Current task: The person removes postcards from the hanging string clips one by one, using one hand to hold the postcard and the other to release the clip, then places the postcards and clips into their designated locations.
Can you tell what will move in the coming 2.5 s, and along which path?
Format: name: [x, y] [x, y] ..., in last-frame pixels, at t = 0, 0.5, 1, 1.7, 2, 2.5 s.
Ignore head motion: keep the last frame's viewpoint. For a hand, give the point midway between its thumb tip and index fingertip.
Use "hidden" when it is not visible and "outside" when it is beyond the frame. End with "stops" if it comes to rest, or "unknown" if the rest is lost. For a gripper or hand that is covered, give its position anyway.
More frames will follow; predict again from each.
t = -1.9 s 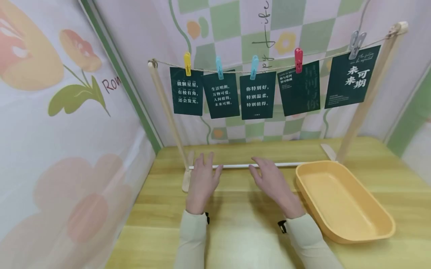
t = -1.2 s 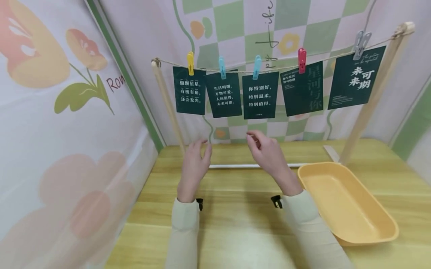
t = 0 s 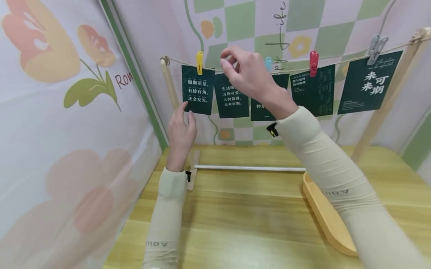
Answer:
left hand: [198, 107] [195, 100] [192, 98] [188, 100] [189, 100] [190, 103]
right hand: [230, 61] [210, 48] [205, 51] [207, 58] stops

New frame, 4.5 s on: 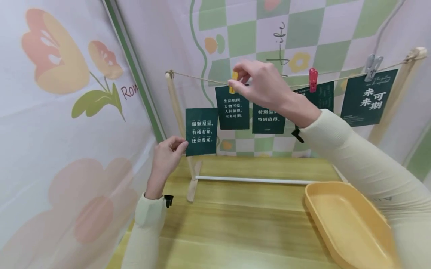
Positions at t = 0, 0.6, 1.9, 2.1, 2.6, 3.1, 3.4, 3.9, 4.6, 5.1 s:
dark green postcard (做颗星星): [201, 132] [205, 151] [208, 189] [206, 195] [205, 208] [205, 220] [204, 222] stops
yellow clothes clip: [233, 82] [264, 110] [310, 166] [315, 173] hidden hidden hidden hidden [330, 205] [330, 205]
left hand: [196, 143] [201, 162] [203, 198] [202, 202] [200, 213] [200, 223] [200, 226] [201, 230] [204, 222] [209, 202]
right hand: [241, 79] [271, 107] [310, 166] [316, 175] [328, 198] [331, 205] [331, 205] [332, 206] [329, 185] [311, 153]

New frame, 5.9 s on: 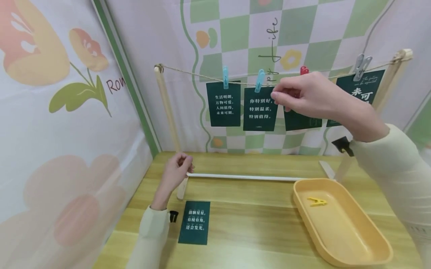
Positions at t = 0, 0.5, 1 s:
left hand: [201, 159] [209, 143] [214, 125]
right hand: [283, 101] [257, 84] [237, 65]

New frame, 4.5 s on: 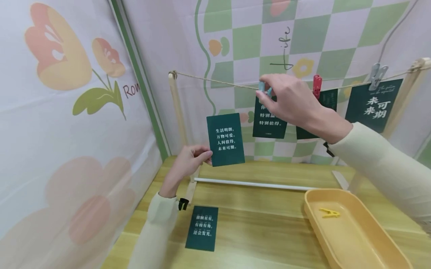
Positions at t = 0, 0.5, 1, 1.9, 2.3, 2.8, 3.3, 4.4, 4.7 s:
dark green postcard (生活明朗): [226, 139] [222, 157] [214, 174] [204, 206] [198, 216] [199, 223] [202, 225] [206, 228] [206, 228]
light blue clothes clip: [261, 87] [275, 122] [294, 151] [317, 188] [326, 207] hidden hidden [336, 226] [336, 226]
left hand: [222, 154] [221, 171] [215, 187] [202, 215] [196, 226] [196, 231] [197, 233] [207, 219] [214, 209]
right hand: [267, 88] [281, 123] [297, 154] [321, 193] [331, 213] [336, 222] [337, 226] [322, 179] [318, 166]

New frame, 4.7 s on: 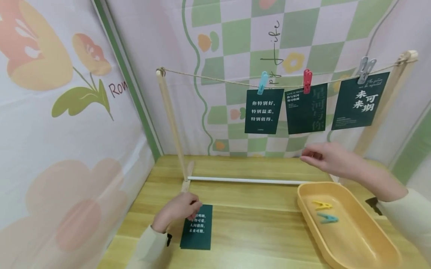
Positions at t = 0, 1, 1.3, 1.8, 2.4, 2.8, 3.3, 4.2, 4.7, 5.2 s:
left hand: [209, 208] [224, 167] [227, 158] [235, 144] [244, 138] [248, 130] [254, 126] [260, 131] [260, 131] [262, 136]
right hand: [310, 161] [287, 101] [288, 79] [276, 72] [273, 71] [273, 71] [272, 72] [270, 77] [272, 71] [275, 71]

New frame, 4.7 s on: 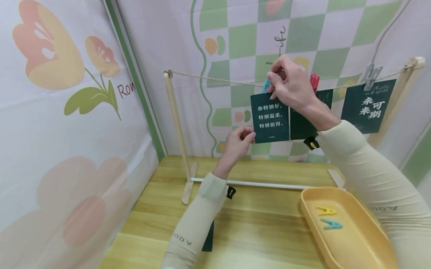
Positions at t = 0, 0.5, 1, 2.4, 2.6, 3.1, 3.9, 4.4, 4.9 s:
dark green postcard (你特别好): [271, 117] [272, 122] [270, 131] [236, 170] [234, 175] [222, 189] [209, 212] [203, 222] [200, 225]
light blue clothes clip: [267, 85] [270, 87] [281, 112] [303, 170] [307, 176] [317, 199] [327, 221] [327, 226] [324, 226]
left hand: [265, 133] [266, 139] [262, 150] [228, 184] [226, 189] [215, 202] [203, 222] [196, 231] [195, 234]
right hand: [278, 74] [280, 75] [290, 104] [307, 171] [310, 178] [318, 201] [330, 225] [334, 232] [331, 232]

